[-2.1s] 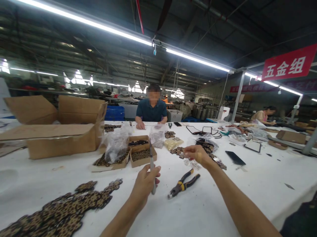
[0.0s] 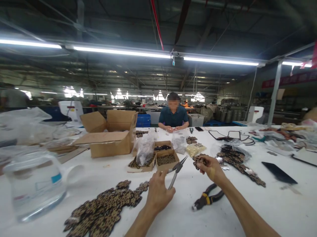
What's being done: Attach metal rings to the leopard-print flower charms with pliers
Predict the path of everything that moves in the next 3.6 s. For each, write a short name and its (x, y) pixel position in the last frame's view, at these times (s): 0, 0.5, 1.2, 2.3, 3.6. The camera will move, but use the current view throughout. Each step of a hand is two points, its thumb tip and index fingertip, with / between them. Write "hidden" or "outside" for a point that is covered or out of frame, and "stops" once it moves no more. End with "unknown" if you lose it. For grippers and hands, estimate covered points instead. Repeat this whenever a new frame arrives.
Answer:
left hand: (169, 187)/(170, 171) (171, 188)/(173, 170) (171, 188)/(172, 170) (170, 187)/(173, 170) (168, 181)/(172, 165)

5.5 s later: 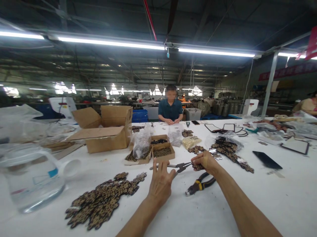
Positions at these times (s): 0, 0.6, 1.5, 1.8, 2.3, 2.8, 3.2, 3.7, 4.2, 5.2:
gray-handled needle-nose pliers: (177, 169) (177, 169) (174, 167) (171, 173) (167, 179) (151, 178) stops
leopard-print flower charm: hidden (197, 166) (198, 165) (194, 163) (183, 171) (174, 178) (173, 182) (170, 184) (168, 184) (168, 181)
left hand: (167, 177)/(175, 172) (170, 175)/(172, 176) (163, 176)/(168, 179) (159, 185)/(166, 183) (168, 181)/(163, 178) (175, 174)/(173, 174) (176, 174)/(175, 176) (174, 178)/(173, 179) (172, 176)/(174, 176) (171, 172)/(171, 174)

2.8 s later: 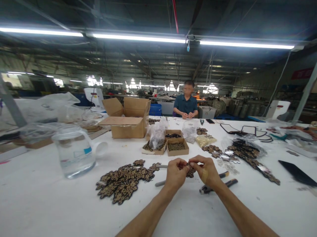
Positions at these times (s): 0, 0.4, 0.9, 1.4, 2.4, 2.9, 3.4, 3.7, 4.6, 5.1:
leopard-print flower charm: (190, 170) (189, 174) (186, 176) (184, 175) (184, 172) (185, 168) (184, 174) (186, 177) stops
small metal ring: hidden hidden hidden hidden hidden hidden hidden (199, 166) (193, 168) (192, 170)
left hand: (191, 167)/(189, 167) (192, 167)/(191, 169) (190, 170)/(189, 171) (189, 168)/(189, 168) (188, 164)/(187, 166) (191, 162)/(189, 163) (189, 167)/(187, 169) (192, 169)/(189, 172) stops
right hand: (192, 163)/(189, 163) (193, 166)/(190, 168) (192, 166)/(191, 168) (191, 165)/(190, 165) (206, 156)/(206, 157) unknown

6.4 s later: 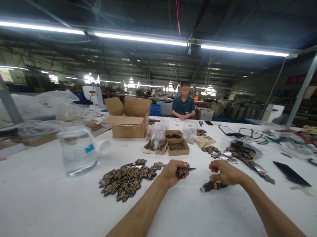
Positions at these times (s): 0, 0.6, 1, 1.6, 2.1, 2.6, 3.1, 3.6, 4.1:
yellow and black pliers: (215, 185) (215, 185) (215, 185) (214, 183) (216, 168) (195, 170) (191, 172) stops
leopard-print flower charm: (182, 171) (186, 176) (185, 175) (184, 174) (180, 172) (171, 166) (173, 164) stops
small metal ring: (192, 169) (192, 171) (192, 169) (191, 168) (187, 164) (183, 160) (180, 155) stops
left hand: (187, 165)/(186, 167) (191, 172)/(190, 172) (190, 170)/(189, 170) (189, 169)/(187, 169) (184, 168)/(184, 171) (176, 161)/(175, 163) (179, 158)/(178, 160) stops
right hand: (209, 174)/(209, 169) (194, 171)/(194, 174) (192, 169)/(192, 170) (224, 191)/(218, 178) (214, 167)/(207, 166) (196, 180)/(190, 173) (192, 184)/(186, 171) stops

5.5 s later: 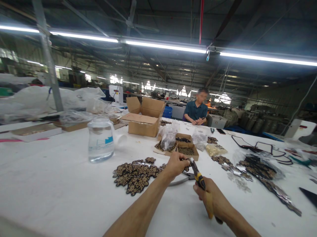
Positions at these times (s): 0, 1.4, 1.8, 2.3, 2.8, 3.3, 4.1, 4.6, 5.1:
yellow and black pliers: (200, 180) (210, 180) (216, 177) (215, 179) (218, 176) (217, 177) (217, 179) (221, 180) (215, 188)
leopard-print flower charm: (186, 164) (187, 167) (190, 175) (198, 186) (200, 182) (198, 184) (197, 184) (192, 178) (184, 173)
left hand: (192, 162)/(191, 165) (190, 162)/(190, 164) (194, 173)/(194, 174) (203, 184)/(203, 185) (205, 180)/(207, 181) (202, 182)/(204, 185) (204, 183)/(203, 183) (197, 175)/(196, 177) (190, 169)/(189, 169)
right hand: (196, 188)/(197, 188) (207, 180)/(204, 183) (210, 179)/(208, 179) (210, 183)/(210, 182) (210, 176)/(210, 173) (209, 183)/(209, 179) (210, 184)/(210, 182) (215, 180)/(213, 181) (215, 196)/(212, 189)

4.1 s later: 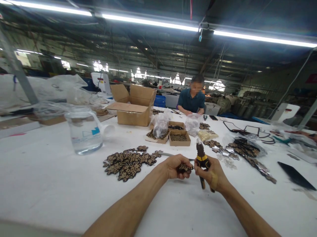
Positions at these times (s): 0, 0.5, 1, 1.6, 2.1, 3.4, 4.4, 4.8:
yellow and black pliers: (203, 162) (207, 162) (201, 170) (193, 170) (193, 169) (196, 153) (198, 163) (193, 163)
leopard-print flower charm: (184, 169) (180, 163) (171, 159) (171, 157) (171, 157) (178, 162) (175, 157) (173, 154)
left hand: (191, 166)/(190, 167) (185, 160)/(184, 162) (178, 155)/(177, 156) (178, 153)/(175, 153) (179, 152)/(175, 152) (185, 159)/(181, 158) (182, 154)/(179, 154) (179, 150)/(178, 151)
right hand: (196, 167)/(196, 165) (201, 163)/(199, 164) (200, 178)/(198, 171) (190, 177)/(190, 170) (189, 174)/(191, 170) (190, 157)/(191, 157) (193, 165)/(194, 165) (191, 169)/(190, 167)

